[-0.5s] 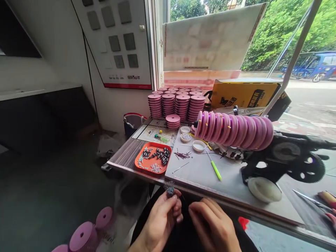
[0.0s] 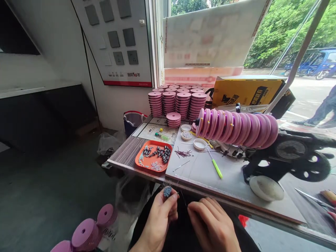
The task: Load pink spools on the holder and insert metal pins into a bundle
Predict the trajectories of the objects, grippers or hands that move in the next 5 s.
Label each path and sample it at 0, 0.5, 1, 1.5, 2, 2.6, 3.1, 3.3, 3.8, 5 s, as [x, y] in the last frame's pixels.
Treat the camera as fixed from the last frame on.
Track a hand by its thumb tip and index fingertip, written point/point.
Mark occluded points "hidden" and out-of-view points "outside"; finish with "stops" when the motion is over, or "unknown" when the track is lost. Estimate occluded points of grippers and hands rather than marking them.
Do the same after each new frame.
bundle of blue-tipped metal pins: [167, 192] [172, 198] [168, 195] [173, 203] [170, 203] [147, 183] [127, 178] [161, 184] [167, 194] [167, 200]
left hand: [179, 193]/[176, 197] [183, 198]/[178, 206] [179, 195]/[175, 203] [182, 201]/[179, 210] [182, 201]/[183, 206] [161, 177]/[158, 190] [147, 168]/[140, 183] [166, 180]/[163, 187] [177, 196]/[173, 204] [178, 201]/[175, 209]
right hand: [193, 210]/[189, 213] [195, 204]/[192, 208] [192, 213]/[188, 217] [194, 206]/[192, 211] [191, 207]/[187, 205] [184, 208]/[180, 194] [188, 215]/[196, 239] [191, 205]/[189, 210] [198, 204]/[194, 206] [194, 203]/[192, 213]

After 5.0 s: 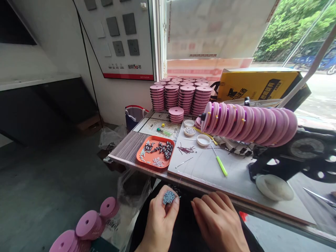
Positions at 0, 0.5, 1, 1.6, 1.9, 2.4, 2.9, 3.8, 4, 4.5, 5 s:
bundle of blue-tipped metal pins: [169, 197] [173, 200] [165, 187] [169, 192] [168, 194] [173, 200] [161, 187] [178, 197] [179, 200] [179, 211] [172, 195]
left hand: [180, 198]/[177, 206] [183, 199]/[184, 207] [176, 187]/[171, 197] [176, 194]/[174, 203] [175, 195]/[175, 205] [182, 201]/[184, 208] [174, 192]/[178, 202] [189, 209]/[190, 203] [190, 211]/[198, 220] [194, 213]/[197, 208] [186, 197]/[186, 203]
right hand: [197, 201]/[194, 211] [190, 204]/[187, 206] [199, 209]/[193, 213] [195, 210]/[189, 213] [195, 205]/[191, 207] [190, 207]/[187, 208] [195, 207]/[191, 213] [188, 200]/[187, 201] [190, 198]/[188, 199] [190, 196]/[188, 202] [191, 198]/[188, 202]

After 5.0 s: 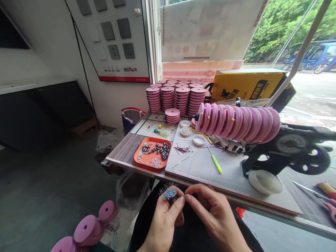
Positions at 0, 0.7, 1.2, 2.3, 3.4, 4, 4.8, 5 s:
bundle of blue-tipped metal pins: [170, 194] [168, 195] [164, 192] [160, 189] [165, 202] [166, 204] [171, 212] [172, 213]
left hand: [183, 196]/[183, 201] [187, 196]/[186, 203] [180, 194]/[179, 200] [178, 192]/[178, 198] [178, 197]/[179, 204] [177, 198]/[179, 205] [179, 202]/[182, 205] [179, 203]/[182, 206]
right hand: [187, 196]/[185, 201] [187, 197]/[185, 201] [191, 200]/[189, 192] [188, 199]/[182, 204] [194, 199]/[190, 203] [194, 200]/[190, 203] [189, 200]/[185, 197] [192, 202]/[187, 196]

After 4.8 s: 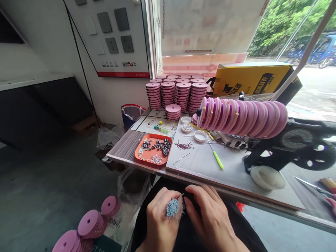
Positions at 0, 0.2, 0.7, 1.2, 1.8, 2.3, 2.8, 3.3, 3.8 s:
bundle of blue-tipped metal pins: [173, 207] [173, 208] [172, 207] [167, 189] [165, 183] [168, 187] [173, 193] [168, 199] [148, 177]
left hand: [181, 198]/[183, 201] [181, 199]/[184, 202] [179, 197]/[183, 200] [174, 188]/[178, 197] [175, 186]/[169, 194] [175, 189]/[173, 196] [177, 195]/[176, 197] [181, 195]/[182, 200] [157, 171]/[153, 186]
right hand: [191, 196]/[187, 193] [194, 198]/[188, 191] [193, 193]/[189, 200] [189, 200]/[189, 210] [197, 198]/[191, 200] [195, 198]/[189, 200] [195, 192]/[192, 202] [195, 195]/[189, 196] [195, 208]/[201, 231]

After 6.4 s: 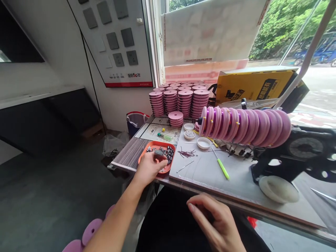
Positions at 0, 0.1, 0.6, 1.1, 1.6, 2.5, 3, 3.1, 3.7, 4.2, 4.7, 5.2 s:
bundle of blue-tipped metal pins: [158, 154] [156, 168] [174, 195] [169, 194] [169, 195] [173, 197] [171, 192] [172, 194] [171, 195] [174, 197] [169, 196] [167, 194]
small black cylindrical piece: hidden [170, 172] [184, 203] [181, 199] [182, 199] [186, 203] hidden hidden hidden hidden hidden hidden
left hand: [168, 163]/[167, 164] [170, 172]/[171, 174] [183, 201]/[184, 204] [181, 197]/[182, 200] [180, 199]/[182, 201] [183, 197]/[181, 205] [182, 196]/[182, 198] [182, 197]/[180, 201] [182, 203]/[177, 203] [184, 205]/[180, 206] [183, 202]/[179, 203] [180, 199]/[177, 200]
right hand: [191, 206]/[189, 211] [193, 208]/[191, 212] [196, 208]/[191, 213] [198, 207]/[194, 212] [195, 206]/[192, 211] [190, 206]/[186, 201] [197, 206]/[194, 213] [198, 208]/[194, 214] [197, 208]/[195, 218] [197, 204]/[192, 206] [200, 208]/[193, 197] [200, 210]/[194, 210]

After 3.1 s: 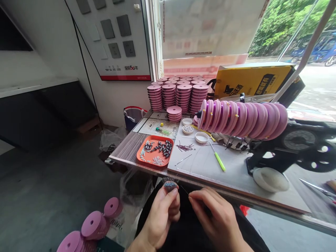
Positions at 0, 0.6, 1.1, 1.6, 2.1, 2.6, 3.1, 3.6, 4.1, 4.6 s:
bundle of blue-tipped metal pins: [170, 185] [169, 187] [171, 189] [166, 188] [165, 186] [166, 191] [135, 175] [167, 186] [168, 187] [162, 195]
left hand: [180, 188]/[178, 193] [179, 194]/[175, 195] [182, 196]/[178, 197] [181, 193]/[176, 194] [178, 190]/[175, 192] [181, 194]/[178, 195] [152, 171]/[151, 178] [176, 187]/[173, 191] [178, 190]/[175, 194] [180, 193]/[177, 199]
right hand: [195, 198]/[191, 204] [194, 198]/[192, 208] [194, 195]/[190, 196] [197, 198]/[190, 188] [197, 200]/[191, 200] [197, 197]/[192, 197] [192, 203]/[190, 214] [190, 200]/[184, 206] [190, 200]/[186, 211] [195, 196]/[190, 199]

